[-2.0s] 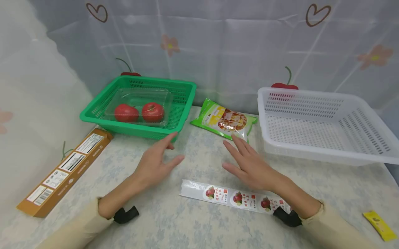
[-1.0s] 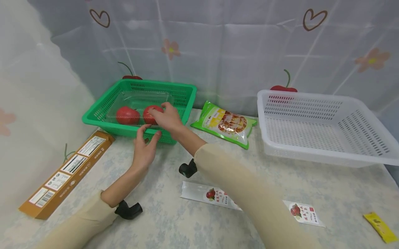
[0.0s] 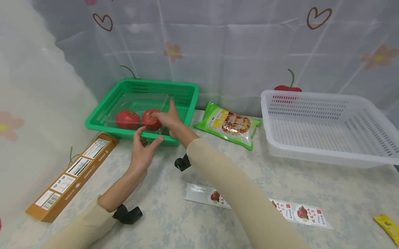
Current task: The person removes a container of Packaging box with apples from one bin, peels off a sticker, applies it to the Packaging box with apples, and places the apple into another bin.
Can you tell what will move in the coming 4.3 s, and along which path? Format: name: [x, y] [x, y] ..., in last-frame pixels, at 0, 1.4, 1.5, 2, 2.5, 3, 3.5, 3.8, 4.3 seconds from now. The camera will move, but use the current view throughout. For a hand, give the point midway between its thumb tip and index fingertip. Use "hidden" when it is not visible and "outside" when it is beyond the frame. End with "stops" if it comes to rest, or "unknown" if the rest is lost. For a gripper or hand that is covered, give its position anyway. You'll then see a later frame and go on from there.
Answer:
clear plastic box with two red apples: [139, 113] [146, 103] [148, 101] [170, 104] [213, 121] [223, 149] [219, 154] [220, 153] [220, 149]
right hand: [165, 105] [173, 95] [176, 93] [206, 95] [255, 114] [265, 145] [259, 151] stops

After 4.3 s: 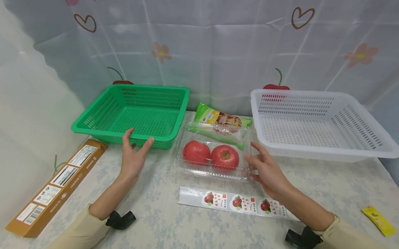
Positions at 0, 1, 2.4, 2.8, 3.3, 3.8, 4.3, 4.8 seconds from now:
left hand: [144, 132] [159, 154] [195, 197] stops
right hand: [250, 147] [249, 180] [208, 201] [207, 197] [211, 199] [212, 199] [216, 203] [225, 201]

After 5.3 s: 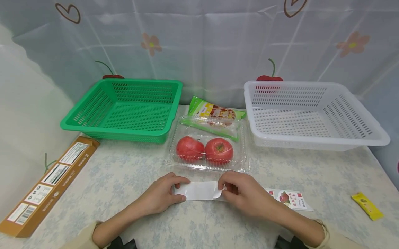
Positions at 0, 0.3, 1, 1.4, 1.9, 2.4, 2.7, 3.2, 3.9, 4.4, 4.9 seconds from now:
white apple label sticker: [218, 193] [223, 192] [229, 167] [216, 140] [208, 140] stops
left hand: [189, 192] [189, 191] [190, 191] [192, 192] [191, 190] [183, 160] [182, 153] [183, 156] [184, 157] [184, 158] [183, 153]
right hand: [224, 193] [231, 189] [236, 165] [221, 139] [212, 138] [212, 139] [214, 137] [216, 141] [207, 141] stops

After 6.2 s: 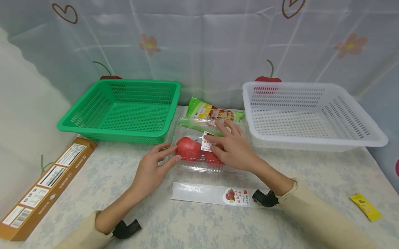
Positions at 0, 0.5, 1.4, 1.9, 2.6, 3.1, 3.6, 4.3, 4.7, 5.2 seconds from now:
right hand: [210, 142] [213, 139] [213, 137] [215, 141] [214, 140] [213, 145] [219, 146] [216, 151] [214, 145] [211, 145]

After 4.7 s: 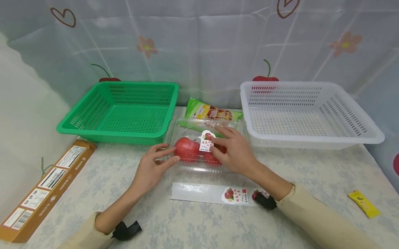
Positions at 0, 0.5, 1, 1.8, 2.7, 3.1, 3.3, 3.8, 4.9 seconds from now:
clear plastic box with two red apples: [203, 145] [203, 145] [203, 145] [203, 145] [203, 145] [204, 146] [204, 146] [206, 147] [204, 152]
right hand: [213, 145] [209, 145] [208, 138] [224, 134] [314, 130] stops

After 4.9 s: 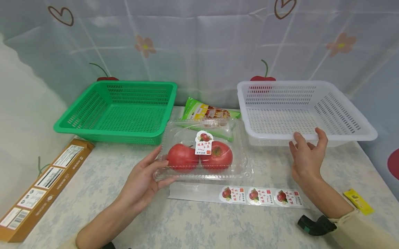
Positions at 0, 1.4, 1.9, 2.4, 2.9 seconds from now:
clear plastic box with two red apples: [203, 150] [282, 87] [286, 110] [286, 112] [288, 113]
white apple label sticker: [204, 142] [284, 79] [289, 102] stops
left hand: [166, 154] [252, 89] [266, 103] [269, 103] [278, 105]

